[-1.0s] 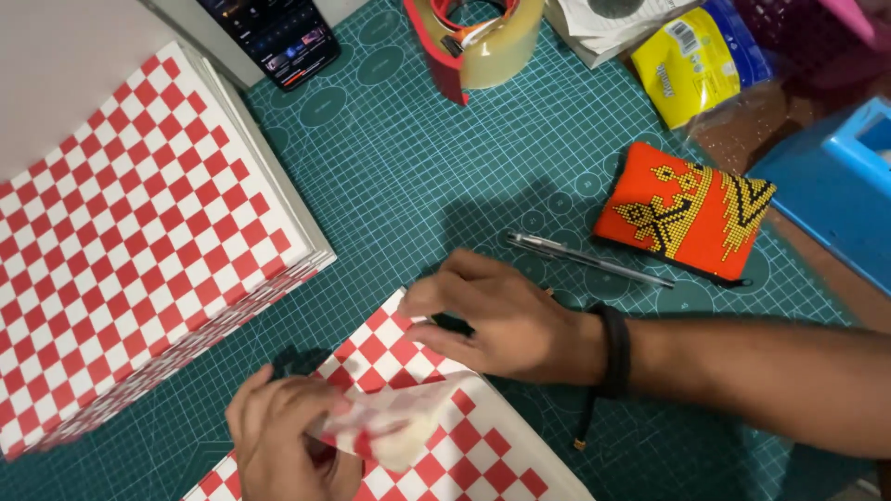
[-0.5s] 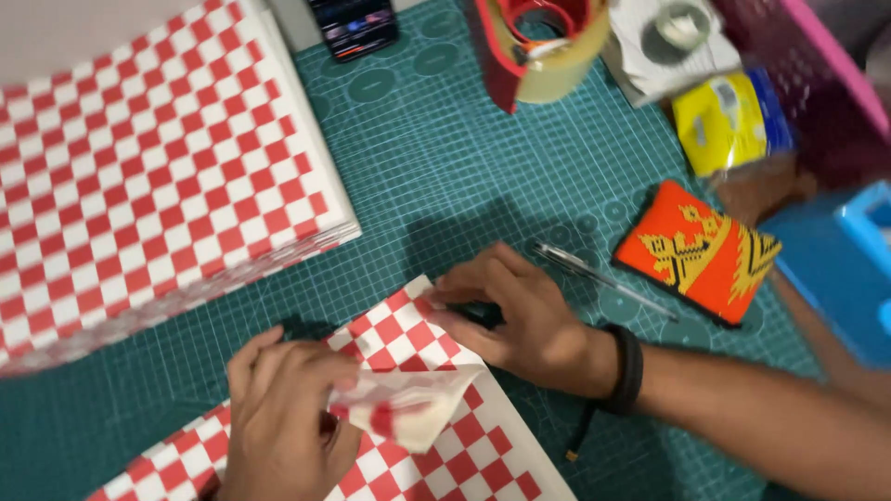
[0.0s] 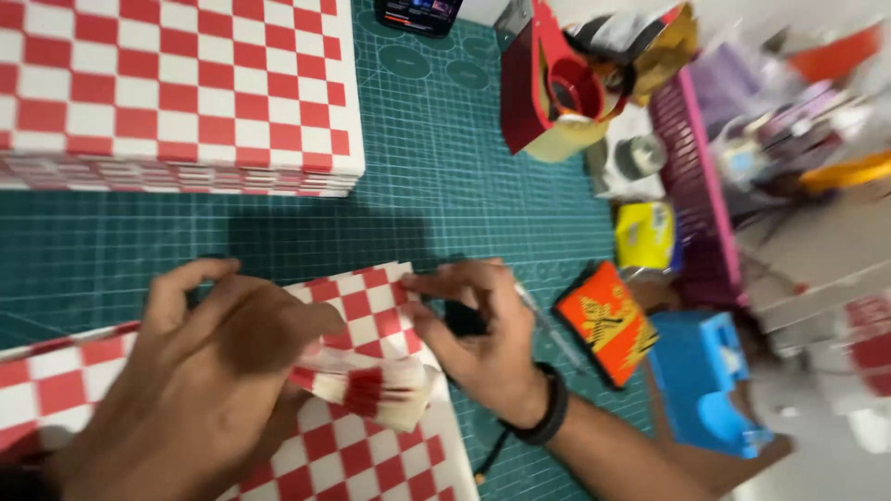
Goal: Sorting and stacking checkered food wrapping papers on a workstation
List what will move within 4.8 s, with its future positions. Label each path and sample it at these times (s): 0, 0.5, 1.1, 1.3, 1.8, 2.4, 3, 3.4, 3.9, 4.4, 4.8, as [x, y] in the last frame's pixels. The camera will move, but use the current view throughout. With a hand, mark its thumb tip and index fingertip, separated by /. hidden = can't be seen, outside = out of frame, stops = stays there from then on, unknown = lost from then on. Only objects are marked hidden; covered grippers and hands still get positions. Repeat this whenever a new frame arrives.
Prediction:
left hand: [286, 348]/[326, 329] [308, 344]/[326, 340] [286, 339]/[301, 363] [270, 360]/[322, 355] [285, 370]/[324, 359] [297, 357]/[327, 354] [296, 336]/[341, 336] [306, 346]/[329, 360] [301, 346]/[349, 358] [298, 342]/[323, 363] [277, 365]/[322, 363]
right hand: [407, 307]/[443, 280] [408, 309]/[441, 282] [402, 307]/[437, 289] [417, 323]/[459, 320] [417, 338]/[463, 343] [424, 310]/[449, 311] [416, 300]/[440, 291] [410, 311]/[428, 302] [408, 312]/[434, 294] [433, 315]/[440, 297] [429, 337]/[431, 325]

